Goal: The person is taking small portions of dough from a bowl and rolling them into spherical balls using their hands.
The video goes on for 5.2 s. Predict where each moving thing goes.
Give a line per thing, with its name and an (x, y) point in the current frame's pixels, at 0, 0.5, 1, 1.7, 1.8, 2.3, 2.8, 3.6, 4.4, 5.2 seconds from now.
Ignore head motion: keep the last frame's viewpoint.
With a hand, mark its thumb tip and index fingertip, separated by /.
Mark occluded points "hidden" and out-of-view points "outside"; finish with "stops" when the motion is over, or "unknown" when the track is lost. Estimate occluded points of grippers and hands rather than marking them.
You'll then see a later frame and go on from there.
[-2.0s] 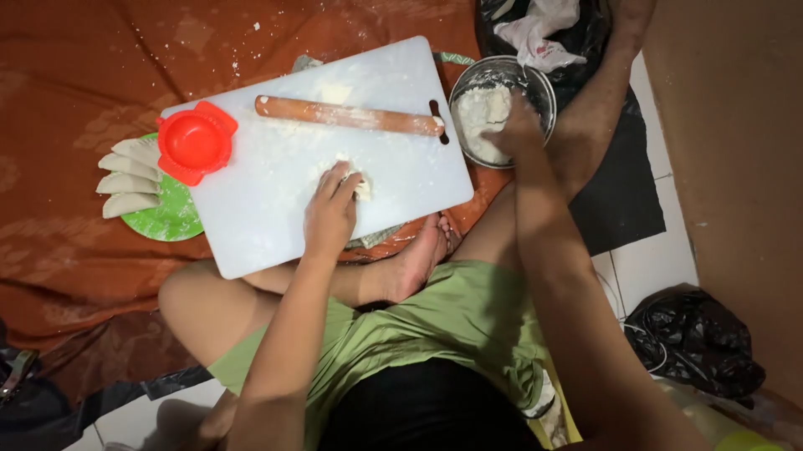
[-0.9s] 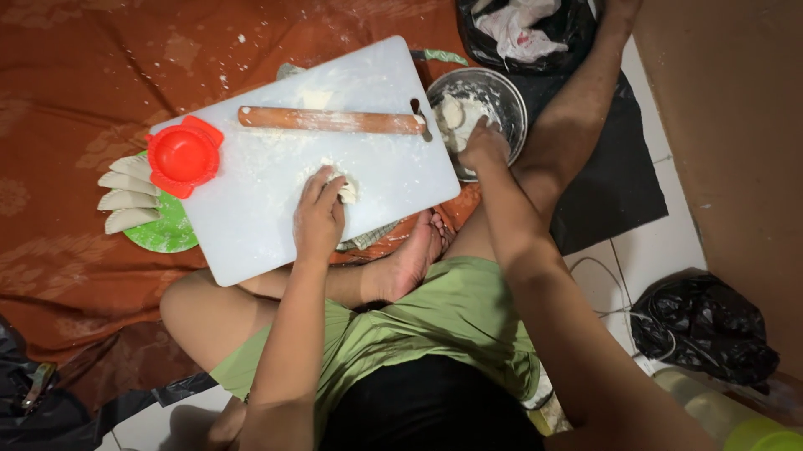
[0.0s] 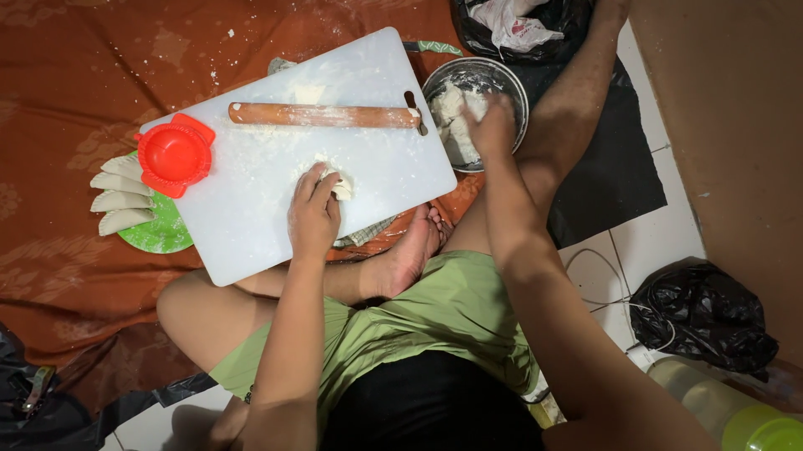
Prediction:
small white dough ball: (339, 187) (340, 185) (339, 186) (340, 185) (340, 184) (336, 178) (336, 178) (310, 176) (300, 171) (302, 182)
rough lump of white dough: hidden hidden hidden (492, 119) (496, 118) (486, 122) (472, 115) hidden hidden hidden
left hand: (329, 191)/(339, 176) (330, 193)/(339, 177) (328, 192)/(338, 177) (329, 192)/(337, 176) (328, 191)/(337, 177) (331, 185)/(327, 171) (331, 182)/(319, 166) (283, 185)/(280, 167) (304, 187)/(273, 160) (251, 195)/(248, 185)
right hand: (462, 109)/(484, 98) (445, 130)/(441, 127) (439, 125)/(449, 121) (517, 72)/(504, 108) (519, 75)/(502, 107) (493, 94)/(481, 100) (481, 95)/(488, 123) (321, 191)/(312, 151) (318, 188)/(295, 151) (296, 210)/(295, 166)

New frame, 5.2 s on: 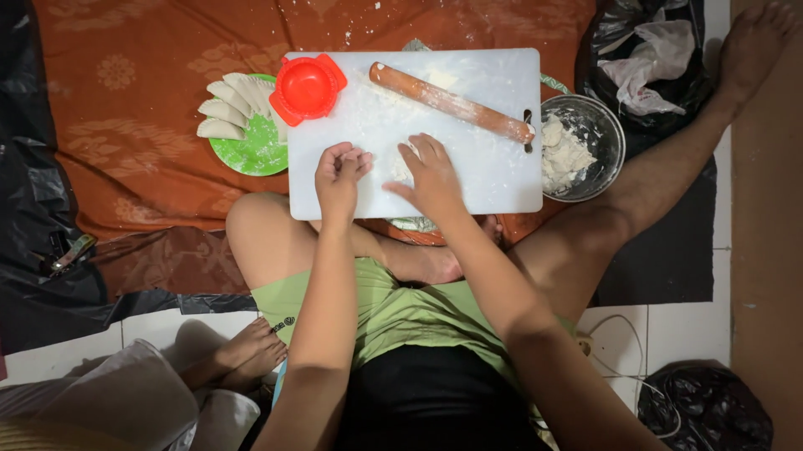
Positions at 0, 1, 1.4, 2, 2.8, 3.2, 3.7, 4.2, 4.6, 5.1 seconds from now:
small white dough ball: (404, 163) hidden hidden (431, 140) (463, 168) (389, 130) (422, 158) (452, 175) (393, 163) hidden
left hand: (351, 156)/(352, 146) (362, 162)/(364, 157) (367, 164)/(371, 160) (373, 163)/(373, 161) (383, 161)/(387, 155) (389, 108)/(393, 121) (405, 123)/(415, 139) (429, 141)/(433, 140) (374, 131)/(391, 143) (406, 120)/(419, 115)
right hand: (384, 185)/(401, 146) (387, 144)/(410, 159) (398, 158)/(407, 148) (417, 149)/(437, 118) (497, 130)/(470, 151) (443, 135)/(428, 113) (425, 164)/(415, 136) (465, 140)/(459, 161) (442, 173)/(430, 156) (436, 152)/(426, 154)

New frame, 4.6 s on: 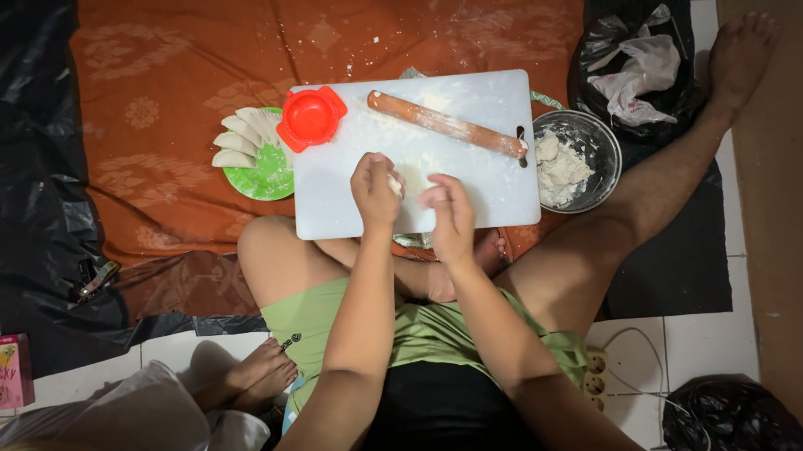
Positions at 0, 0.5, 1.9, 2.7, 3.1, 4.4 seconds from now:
small white dough ball: (394, 184) hidden (456, 171) (417, 139) (465, 151) (474, 161)
left hand: (375, 155)/(391, 165) (402, 145)/(416, 138) (423, 151)/(411, 155) (396, 100)/(413, 121) (433, 124)/(433, 128) (425, 127)/(416, 129)
right hand: (440, 192)/(429, 177) (434, 173)/(425, 175) (433, 157)/(444, 172) (456, 119)/(436, 97) (445, 129)/(442, 147) (457, 140)/(472, 147)

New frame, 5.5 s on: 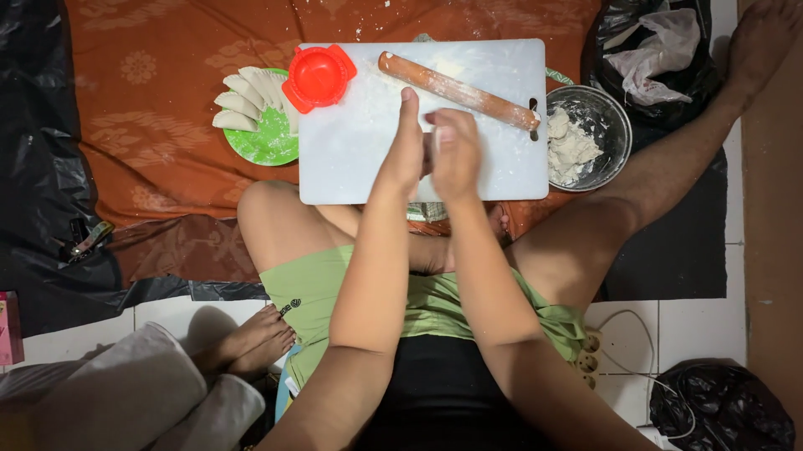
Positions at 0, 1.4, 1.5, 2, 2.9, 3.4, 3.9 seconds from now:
small white dough ball: hidden hidden hidden (452, 117) (455, 124) (456, 127) (411, 143)
left hand: (409, 90)/(429, 105) (389, 87)/(411, 94) (388, 92)/(415, 92) (450, 111)/(452, 100) (413, 94)/(423, 99) (447, 113)/(449, 102) (414, 103)/(419, 117)
right hand: (449, 129)/(425, 119) (456, 134)/(441, 117) (453, 129)/(446, 123) (483, 118)/(466, 109) (452, 127)/(437, 127) (493, 113)/(473, 92) (469, 144)/(437, 113)

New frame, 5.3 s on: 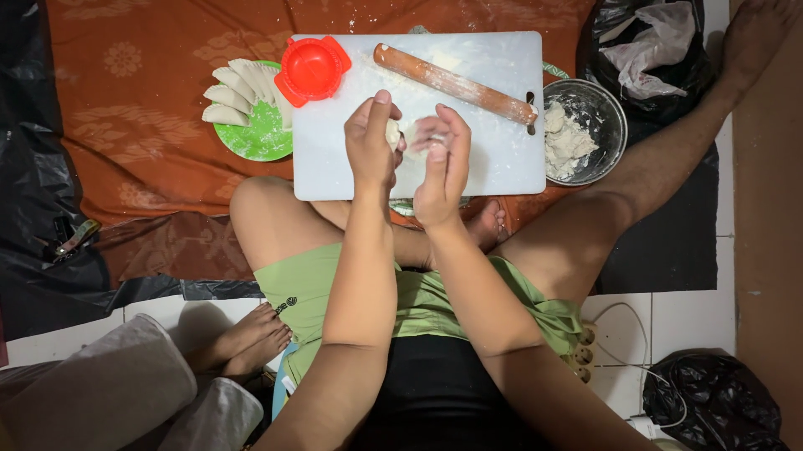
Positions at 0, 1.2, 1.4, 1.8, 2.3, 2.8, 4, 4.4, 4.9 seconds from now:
small white dough ball: (393, 134) (466, 124) (396, 108) hidden hidden hidden (465, 127) hidden hidden
left hand: (379, 94)/(394, 118) (447, 100)/(447, 86) (409, 96)/(407, 86) (406, 96)/(407, 102) (421, 97)/(417, 95) (434, 105)/(431, 90) (422, 100)/(415, 92) (377, 97)/(385, 112) (406, 89)/(395, 99)
right hand: (439, 145)/(439, 105) (518, 106)/(484, 101) (467, 127)/(440, 84) (473, 135)/(440, 108) (457, 117)/(443, 127) (478, 110)/(449, 104) (445, 110)/(469, 116) (444, 118)/(420, 90) (427, 134)/(405, 130)

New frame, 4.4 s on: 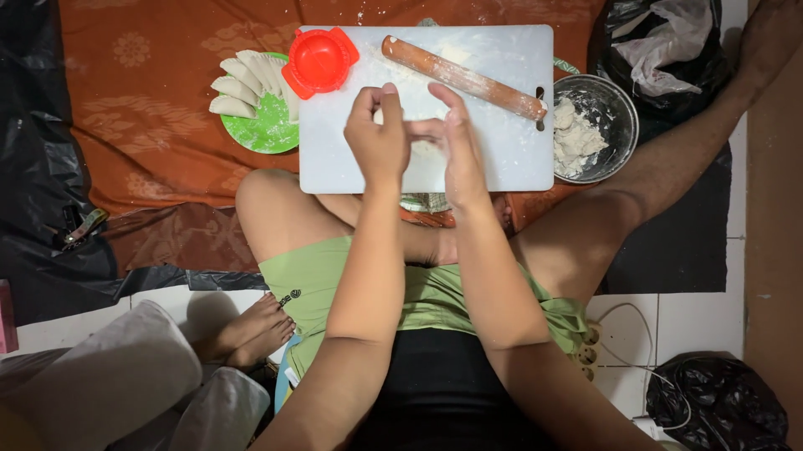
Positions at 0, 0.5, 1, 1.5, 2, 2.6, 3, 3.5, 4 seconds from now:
small white dough ball: hidden hidden hidden (413, 135) (456, 135) (393, 106) (416, 128) (482, 135) (378, 117)
left hand: (389, 92)/(395, 108) (418, 85)/(405, 95) (456, 110)/(433, 94) (389, 93)/(413, 113) (409, 85)/(409, 86) (405, 94)/(392, 81) (397, 83)/(418, 114) (431, 87)/(430, 104) (360, 85)/(374, 95)
right hand: (457, 114)/(432, 86) (438, 131)/(415, 126) (480, 102)/(475, 129) (477, 133)/(444, 113) (441, 122)/(437, 125) (467, 118)/(436, 76) (458, 139)/(433, 111) (474, 110)/(471, 128) (448, 128)/(417, 87)

